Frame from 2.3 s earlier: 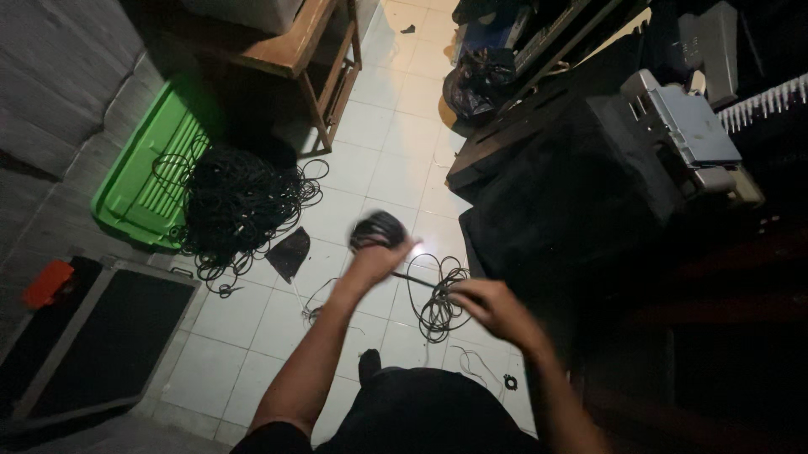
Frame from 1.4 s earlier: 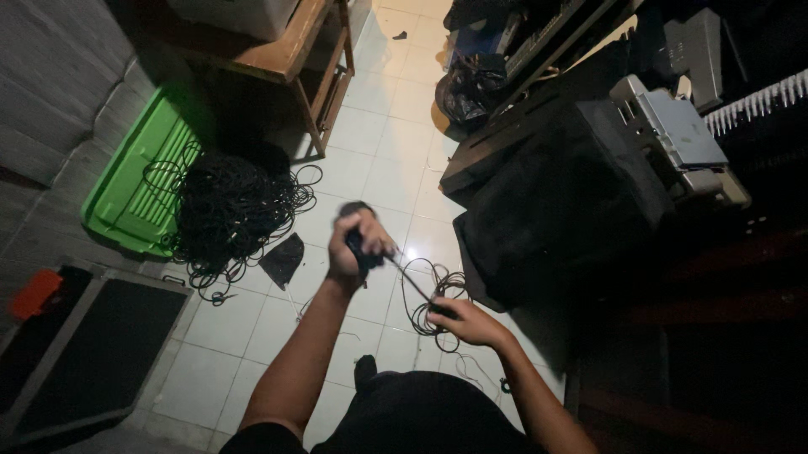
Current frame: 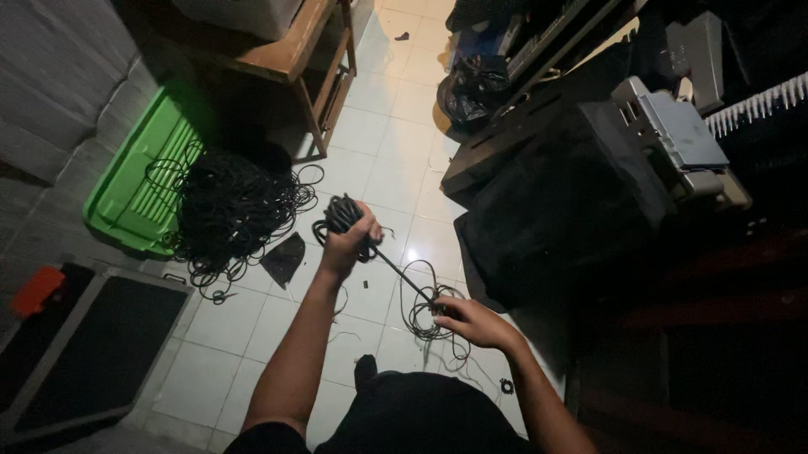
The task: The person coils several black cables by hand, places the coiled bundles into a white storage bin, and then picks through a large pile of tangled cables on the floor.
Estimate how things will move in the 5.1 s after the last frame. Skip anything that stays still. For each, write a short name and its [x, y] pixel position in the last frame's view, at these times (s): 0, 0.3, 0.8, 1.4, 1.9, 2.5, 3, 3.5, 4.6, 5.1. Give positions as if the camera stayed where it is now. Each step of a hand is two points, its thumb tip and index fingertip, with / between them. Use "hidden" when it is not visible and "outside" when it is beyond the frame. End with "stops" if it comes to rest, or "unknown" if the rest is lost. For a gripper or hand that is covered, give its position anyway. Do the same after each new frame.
black coiled microphone cable: [346, 227] [384, 247] [436, 327] [324, 229] [425, 345] [356, 243] [373, 229] [411, 310] [360, 216] [436, 320]
left hand: [372, 218]/[369, 220] [426, 260]/[403, 277] [440, 337]/[440, 343] [329, 215]/[338, 212] [444, 356]/[437, 365] [369, 248]/[373, 243] [418, 242]/[405, 235] [415, 332]/[412, 337] [395, 203]/[396, 213] [433, 332]/[439, 338]
right hand: [438, 320]/[436, 313] [447, 307]/[444, 298] [465, 296]/[468, 288] [427, 324]/[426, 325] [447, 281]/[452, 291] [429, 298]/[430, 308] [440, 305]/[438, 288] [511, 246]/[509, 240] [439, 312]/[439, 313] [464, 281]/[467, 284]

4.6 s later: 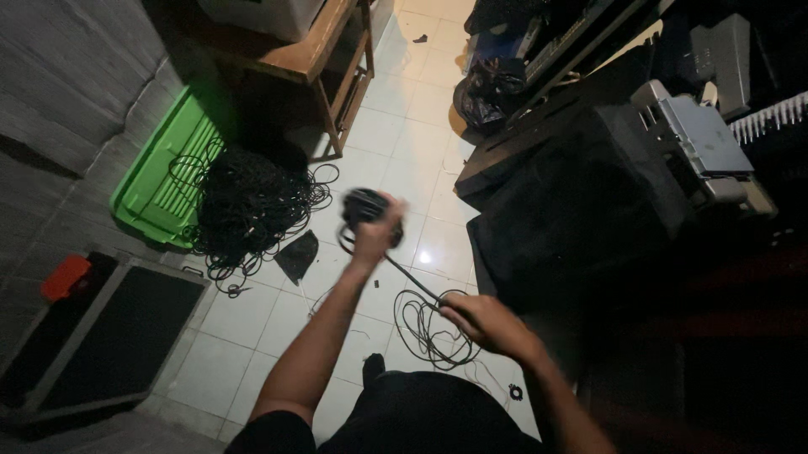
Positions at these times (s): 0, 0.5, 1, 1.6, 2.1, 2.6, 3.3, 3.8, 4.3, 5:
black coiled microphone cable: [369, 214] [441, 320] [349, 237] [379, 317] [372, 292] [307, 214] [483, 335] [397, 201] [412, 247] [405, 219]
left hand: [403, 203]/[405, 212] [436, 330]/[442, 337] [359, 226]/[363, 229] [390, 329]/[394, 336] [335, 279]/[350, 294] [348, 217]/[343, 224] [493, 328]/[494, 344] [411, 198]/[417, 198] [438, 257]/[431, 268] [385, 197]/[398, 216]
right hand: [443, 312]/[444, 313] [471, 282]/[473, 286] [418, 319]/[421, 323] [409, 303]/[418, 290] [407, 278]/[410, 291] [407, 307]/[405, 303] [495, 296]/[500, 280] [467, 283]/[469, 289] [443, 240]/[445, 224] [444, 219]/[433, 218]

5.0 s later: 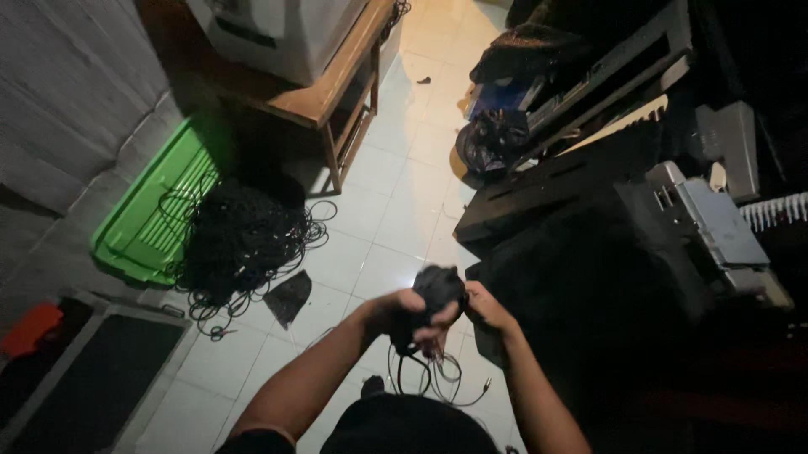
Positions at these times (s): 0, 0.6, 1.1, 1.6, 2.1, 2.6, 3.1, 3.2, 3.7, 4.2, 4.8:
black coiled microphone cable: [427, 306] [400, 236] [426, 268] [437, 263] [387, 214] [441, 322] [380, 211] [392, 220] [439, 344] [384, 222] [427, 273]
left hand: [420, 307]/[430, 322] [386, 220]/[403, 235] [415, 250]/[426, 269] [432, 247]/[446, 265] [420, 241]/[388, 236] [443, 352]/[446, 351] [382, 202]/[398, 201] [422, 220]/[426, 196] [464, 345]/[460, 364] [398, 228]/[408, 224] [457, 279]/[431, 291]
right hand: [460, 295]/[448, 293] [434, 297]/[424, 297] [451, 271]/[449, 281] [450, 274]/[431, 277] [498, 313]/[495, 308] [506, 247]/[497, 265] [457, 329]/[455, 326] [473, 318]/[463, 306] [487, 292]/[492, 279] [443, 328]/[444, 337] [527, 294]/[506, 273]

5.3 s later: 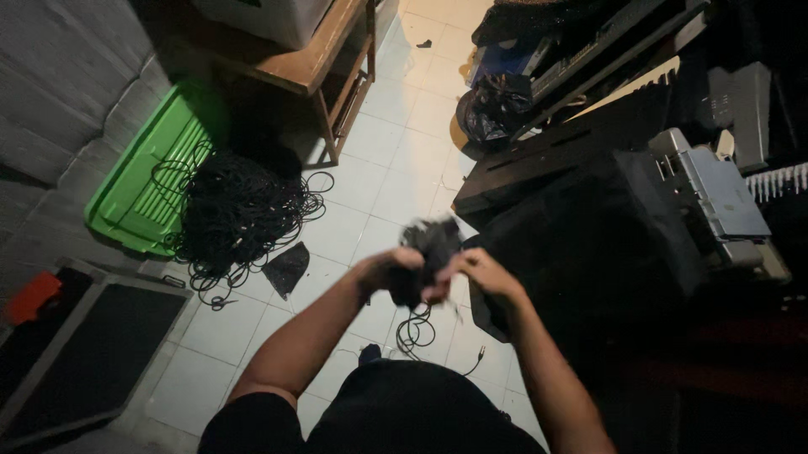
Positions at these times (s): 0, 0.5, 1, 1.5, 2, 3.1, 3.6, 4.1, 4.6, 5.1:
black coiled microphone cable: [425, 259] [341, 181] [433, 295] [399, 226] [375, 204] [326, 190] [402, 288] [409, 245] [331, 173] [454, 290]
left hand: [422, 262]/[441, 273] [359, 164]/[361, 168] [457, 274]/[454, 303] [375, 213]/[411, 228] [412, 215]/[404, 232] [336, 177]/[340, 160] [426, 284]/[432, 306] [381, 242]/[419, 254] [384, 180]/[390, 182] [452, 287]/[464, 317]
right hand: [456, 265]/[446, 262] [441, 303]/[439, 294] [499, 259]/[491, 247] [441, 288]/[430, 289] [449, 288]/[451, 278] [438, 310]/[435, 299] [461, 250]/[459, 237] [441, 251]/[436, 255] [464, 279]/[460, 270] [481, 241]/[482, 234]

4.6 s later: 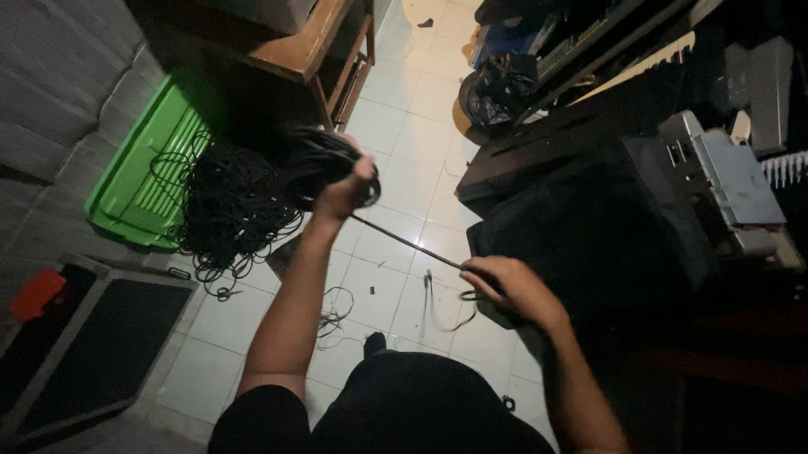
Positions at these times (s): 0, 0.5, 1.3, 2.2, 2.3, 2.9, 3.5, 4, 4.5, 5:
black coiled microphone cable: [328, 169] [456, 288] [330, 172] [424, 239] [394, 204] [417, 229] [452, 275] [362, 170] [446, 294] [444, 277]
left hand: [383, 175]/[390, 175] [453, 287]/[466, 315] [337, 157]/[345, 150] [397, 219]/[444, 241] [381, 195]/[420, 197] [439, 226]/[453, 223] [444, 257]/[468, 290] [371, 159]/[384, 143] [451, 268]/[477, 309] [417, 223]/[442, 274]
right hand: [466, 276]/[461, 267] [484, 236]/[485, 229] [455, 276]/[453, 274] [455, 257]/[445, 265] [446, 276]/[447, 287] [492, 259]/[482, 243] [478, 222]/[478, 231] [442, 282]/[442, 290] [497, 244]/[473, 232] [487, 253]/[452, 247]

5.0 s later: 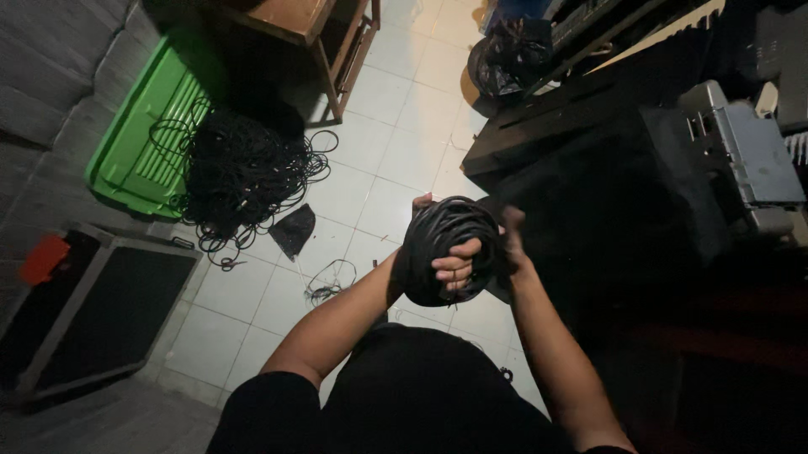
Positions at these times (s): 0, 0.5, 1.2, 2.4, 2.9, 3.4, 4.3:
black coiled microphone cable: [448, 250] [468, 226] [559, 276] [446, 124] [406, 67] outside outside
left hand: [422, 194]/[446, 246] [425, 169]/[459, 200] [560, 282]/[560, 245] [436, 117]/[436, 103] [358, 46]/[361, 37] outside outside
right hand: [493, 226]/[457, 220] [490, 245]/[493, 199] [562, 260]/[554, 233] [471, 126]/[464, 112] [440, 56]/[420, 67] outside outside

